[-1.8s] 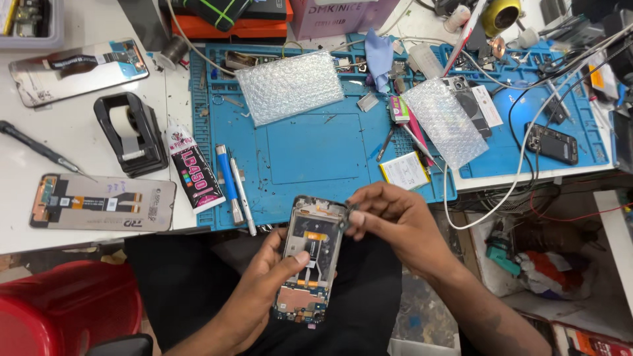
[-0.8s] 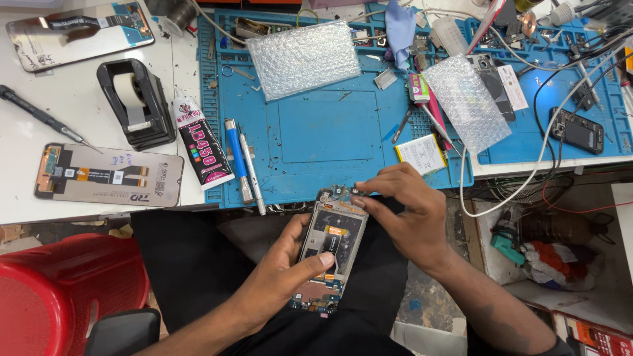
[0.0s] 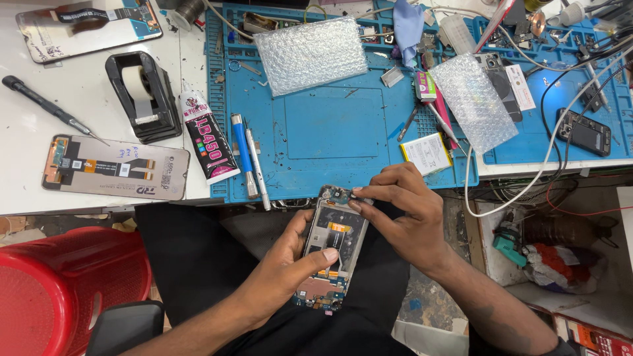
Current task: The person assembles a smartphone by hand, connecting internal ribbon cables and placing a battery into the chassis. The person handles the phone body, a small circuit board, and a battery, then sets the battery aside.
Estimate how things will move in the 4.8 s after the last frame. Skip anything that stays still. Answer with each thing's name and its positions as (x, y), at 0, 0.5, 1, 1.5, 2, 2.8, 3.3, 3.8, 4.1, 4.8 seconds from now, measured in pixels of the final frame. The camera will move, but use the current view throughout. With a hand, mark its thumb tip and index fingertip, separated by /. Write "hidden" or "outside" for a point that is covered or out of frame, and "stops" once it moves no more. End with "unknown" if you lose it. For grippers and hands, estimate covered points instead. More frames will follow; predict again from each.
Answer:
open smartphone chassis: (332, 249) (334, 251) (335, 256) (331, 262) (323, 274) stops
small circuit board: (343, 196) (343, 198) (344, 206) (342, 211) (333, 231) stops
left hand: (330, 251)/(328, 221) (333, 252)/(329, 221) (336, 261)/(331, 227) (331, 266)/(327, 231) (315, 237)/(329, 234) (317, 239)/(327, 236) (323, 245)/(331, 234) stops
right hand: (356, 206)/(359, 191) (355, 211)/(357, 194) (354, 219)/(357, 201) (350, 223)/(349, 203) (343, 239)/(340, 223) (343, 236)/(339, 225) (343, 236)/(342, 224) (347, 244)/(341, 230) (344, 244)/(340, 230) (347, 242)/(346, 224)

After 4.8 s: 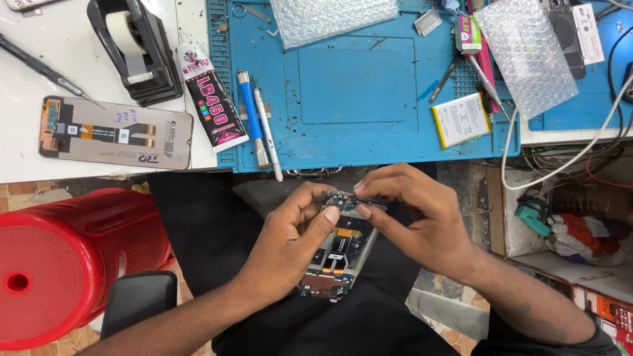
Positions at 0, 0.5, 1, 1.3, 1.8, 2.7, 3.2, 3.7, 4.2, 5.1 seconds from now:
open smartphone chassis: (338, 248) (338, 249) (340, 251) (339, 251) (340, 250) (341, 250) (344, 249) (341, 249) (343, 255) (341, 224)
small circuit board: (346, 202) (345, 201) (342, 203) (341, 203) (343, 202) (343, 201) (347, 202) (344, 206) (344, 226) (344, 215)
left hand: (335, 213)/(345, 205) (334, 213)/(344, 204) (338, 221)/(349, 203) (337, 219)/(348, 205) (337, 216)/(348, 202) (340, 215)/(350, 204) (343, 215)/(352, 203) (338, 217)/(350, 207) (338, 240)/(350, 222) (341, 226)/(348, 212)
right hand: (365, 213)/(363, 192) (362, 219)/(355, 204) (360, 215)/(359, 202) (358, 224)/(354, 210) (356, 225)/(356, 198) (352, 237)/(350, 221) (363, 224)/(360, 211) (360, 231)/(364, 204) (353, 236)/(360, 212) (355, 230)/(360, 199)

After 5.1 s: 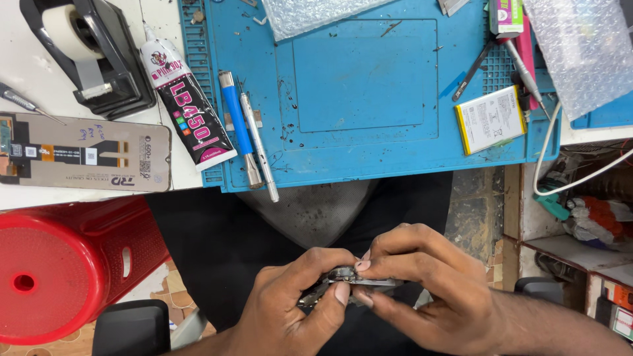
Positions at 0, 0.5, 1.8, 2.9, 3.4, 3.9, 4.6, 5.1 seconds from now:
open smartphone chassis: (346, 287) (348, 289) (347, 309) (349, 309) (344, 314) (343, 316) (336, 322) (343, 320)
small circuit board: (349, 275) (351, 280) (355, 303) (351, 268) (347, 272) stops
left hand: (346, 288)/(354, 265) (348, 294)/(358, 270) (356, 303)/(366, 286) (337, 281)/(352, 265) (334, 286)/(353, 270) (335, 284)/(351, 268) (335, 285)/(350, 267) (338, 289)/(348, 271)
right hand: (364, 295)/(370, 265) (362, 291)/(375, 267) (361, 309)/(377, 289) (373, 284)/(370, 261) (369, 285)/(373, 270) (368, 289)/(361, 277) (367, 286)/(362, 270) (367, 286)/(360, 258)

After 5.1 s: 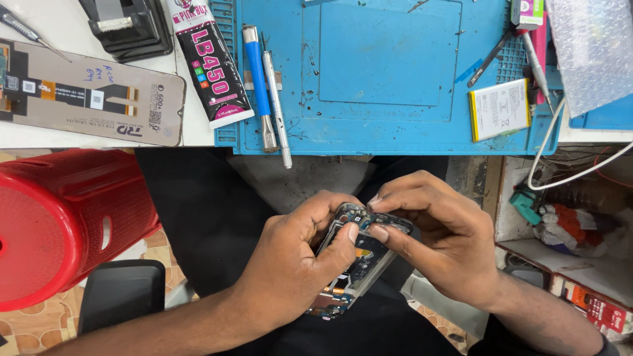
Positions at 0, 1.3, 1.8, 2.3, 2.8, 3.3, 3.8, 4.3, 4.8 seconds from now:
open smartphone chassis: (356, 262) (355, 247) (356, 243) (353, 237) (349, 237) (345, 238) (345, 240) (342, 237) (347, 245)
right hand: (381, 233)/(378, 205) (379, 231)/(380, 206) (378, 234)/(381, 208) (378, 233)/(380, 207) (378, 233)/(382, 211) (372, 240)/(379, 217) (368, 237)/(376, 215) (367, 237)/(374, 212) (377, 243)/(381, 215)

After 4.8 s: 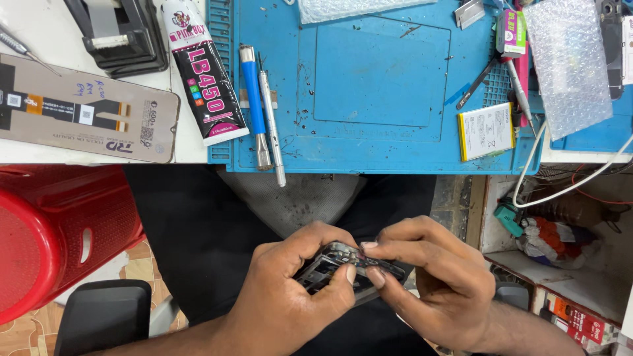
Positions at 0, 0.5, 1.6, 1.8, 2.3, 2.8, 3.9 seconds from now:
open smartphone chassis: (342, 275) (346, 274) (356, 274) (356, 272) (353, 267) (351, 269) (341, 278)
small circuit board: (350, 257) (353, 260) (360, 268) (361, 266) (357, 262) (360, 254) (344, 256)
right hand: (373, 272)/(377, 244) (374, 271)/(383, 243) (371, 279)/(381, 248) (373, 275)/(382, 250) (369, 267)/(379, 245) (383, 270)/(396, 233) (371, 277)/(380, 246)

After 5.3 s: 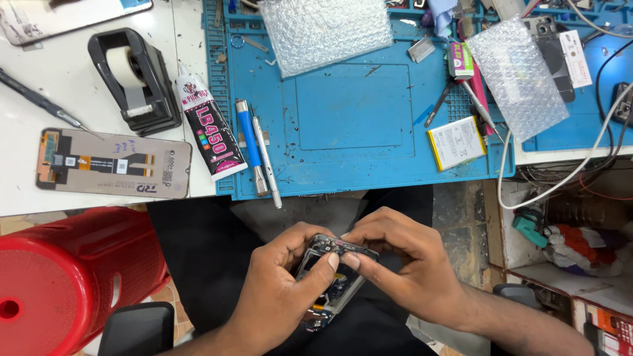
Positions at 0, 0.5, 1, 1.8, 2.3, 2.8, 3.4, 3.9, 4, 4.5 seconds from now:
open smartphone chassis: (332, 283) (333, 294) (332, 292) (326, 304) (321, 303) (336, 301) (343, 298) (338, 289) (340, 288) (330, 280)
small circuit board: (332, 247) (335, 250) (338, 252) (338, 246) (335, 249) (343, 257) (347, 258) (341, 263) (342, 259) (338, 237)
left hand: (333, 261)/(335, 249) (332, 259)/(340, 255) (334, 261)/(343, 259) (332, 254)/(346, 252) (318, 242)/(343, 247) (336, 260)/(350, 262) (338, 269)/(354, 260) (337, 273)/(350, 265) (337, 270)/(351, 262) (325, 246)/(344, 229)
right hand: (351, 261)/(349, 239) (355, 263)/(349, 247) (360, 266)/(353, 250) (355, 264)/(354, 236) (351, 262)/(343, 245) (350, 270)/(349, 245) (354, 267)/(355, 250) (351, 274)/(353, 252) (353, 270)/(356, 249) (362, 251)/(356, 239)

